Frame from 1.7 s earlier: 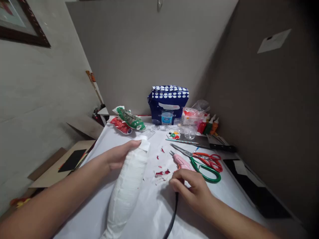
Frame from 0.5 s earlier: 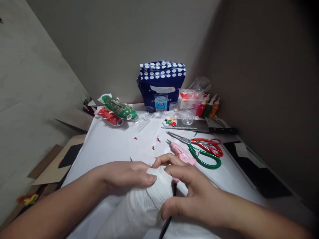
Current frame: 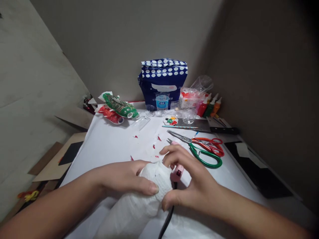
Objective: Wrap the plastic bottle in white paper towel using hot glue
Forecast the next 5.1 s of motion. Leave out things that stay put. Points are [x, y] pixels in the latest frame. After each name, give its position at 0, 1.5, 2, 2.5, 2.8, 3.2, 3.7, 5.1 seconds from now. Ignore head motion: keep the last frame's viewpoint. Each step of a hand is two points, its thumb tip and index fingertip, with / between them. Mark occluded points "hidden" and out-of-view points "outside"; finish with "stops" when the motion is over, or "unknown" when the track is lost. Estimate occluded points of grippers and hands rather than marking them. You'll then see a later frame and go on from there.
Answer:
plastic bottle wrapped in white paper towel: [136, 206] [130, 200] [132, 200] [132, 200] [132, 202] [130, 201] [129, 201] [92, 203]
pink hot glue gun: [179, 161] [179, 161] [179, 161] [179, 161] [179, 161] [179, 161] [179, 161] [174, 155]
left hand: [162, 192]/[172, 188] [151, 168]/[160, 177] [148, 159]/[165, 170] [154, 162]/[160, 178] [153, 165]/[160, 178] [148, 158]/[165, 176] unknown
right hand: [160, 209]/[164, 172] [175, 166]/[176, 177] [163, 177]/[165, 173] [163, 176]/[170, 181] [161, 177]/[170, 182] [170, 181]/[159, 171] [173, 180]/[162, 177] [177, 175]/[176, 166]

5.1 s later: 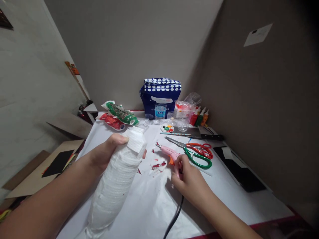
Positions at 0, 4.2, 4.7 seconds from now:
plastic bottle wrapped in white paper towel: [117, 183] [137, 147] [129, 150]
pink hot glue gun: [172, 156] [214, 163] [178, 166]
left hand: [131, 141]/[144, 154] [136, 156]/[143, 141] [127, 163]/[137, 142]
right hand: [175, 173]/[174, 165] [201, 165]/[190, 165] [183, 167]/[191, 176]

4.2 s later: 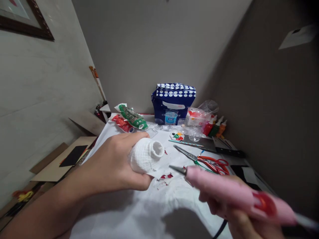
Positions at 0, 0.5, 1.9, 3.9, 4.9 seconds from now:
plastic bottle wrapped in white paper towel: [141, 158] [132, 161] [134, 169] [118, 202] [120, 203]
pink hot glue gun: [234, 195] [186, 183] [185, 202] stops
left hand: [139, 168]/[148, 152] [128, 175]/[142, 153] [142, 220]/[153, 156] unknown
right hand: [217, 194]/[201, 188] [192, 185]/[201, 199] [163, 184]/[162, 198] [169, 185]/[171, 195] [156, 176]/[168, 186]

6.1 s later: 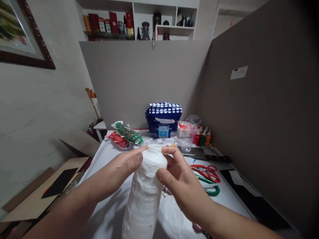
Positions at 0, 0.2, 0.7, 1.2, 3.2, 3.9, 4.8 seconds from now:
plastic bottle wrapped in white paper towel: [145, 195] [144, 195] [139, 195] [124, 187] [134, 186] [135, 183] [132, 194]
pink hot glue gun: [197, 228] [194, 217] [188, 200] [185, 193] [193, 193] [204, 186] [174, 184]
left hand: [145, 154]/[160, 150] [148, 162]/[159, 155] [148, 174]/[157, 166] [129, 152]/[142, 151] [147, 157]/[148, 154] [145, 156]/[145, 155] [145, 169]/[146, 159]
right hand: [157, 168]/[162, 155] [157, 172]/[161, 155] [152, 169]/[153, 156] [186, 202]/[199, 209] [185, 195]/[179, 188] [190, 191]/[186, 189] [149, 182]/[155, 180]

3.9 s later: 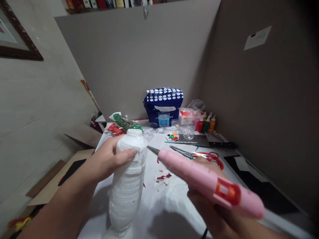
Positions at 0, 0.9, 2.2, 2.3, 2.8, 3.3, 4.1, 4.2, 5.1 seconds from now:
plastic bottle wrapped in white paper towel: [128, 181] [121, 195] [113, 201] [113, 203] [113, 200] [115, 201] [116, 198] [119, 199] [113, 183]
pink hot glue gun: [207, 183] [169, 187] stops
left hand: [137, 151]/[139, 149] [136, 168]/[139, 154] [131, 203]/[139, 162] [132, 205]/[140, 165] [132, 206]/[137, 166] [130, 208]/[143, 155] [135, 182]/[142, 156] [136, 188]/[141, 164] [127, 185]/[126, 159]
right hand: [189, 189]/[185, 185] [138, 185]/[144, 182] [141, 189]/[143, 198] [140, 191]/[143, 193] [139, 190]/[140, 203] [142, 185]/[147, 195] [138, 184]/[157, 175] [131, 195]/[161, 177] [163, 132]/[166, 152]

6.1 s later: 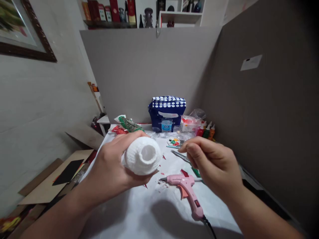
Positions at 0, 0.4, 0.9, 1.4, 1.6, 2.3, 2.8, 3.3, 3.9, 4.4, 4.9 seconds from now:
plastic bottle wrapped in white paper towel: [140, 157] [140, 142] [141, 142] [147, 146] stops
pink hot glue gun: [185, 185] [186, 183] [200, 182] [195, 182] [194, 181] [190, 184] [190, 187] [190, 186] [193, 184] [195, 181] [195, 178]
left hand: [153, 168]/[151, 141] [155, 152]/[148, 133] [148, 147]/[149, 133] [153, 148]/[157, 137] [153, 148]/[157, 138] [150, 150]/[158, 138] [149, 151]/[156, 140] stops
right hand: [187, 145]/[181, 155] [190, 204]/[197, 204] [197, 188]/[190, 202] [186, 186]/[184, 178] [186, 188]/[183, 180] [183, 188]/[180, 180] [183, 191]/[180, 181] [184, 193]/[181, 180] [187, 189]/[184, 179] [187, 188]/[185, 176] [187, 183]/[188, 174]

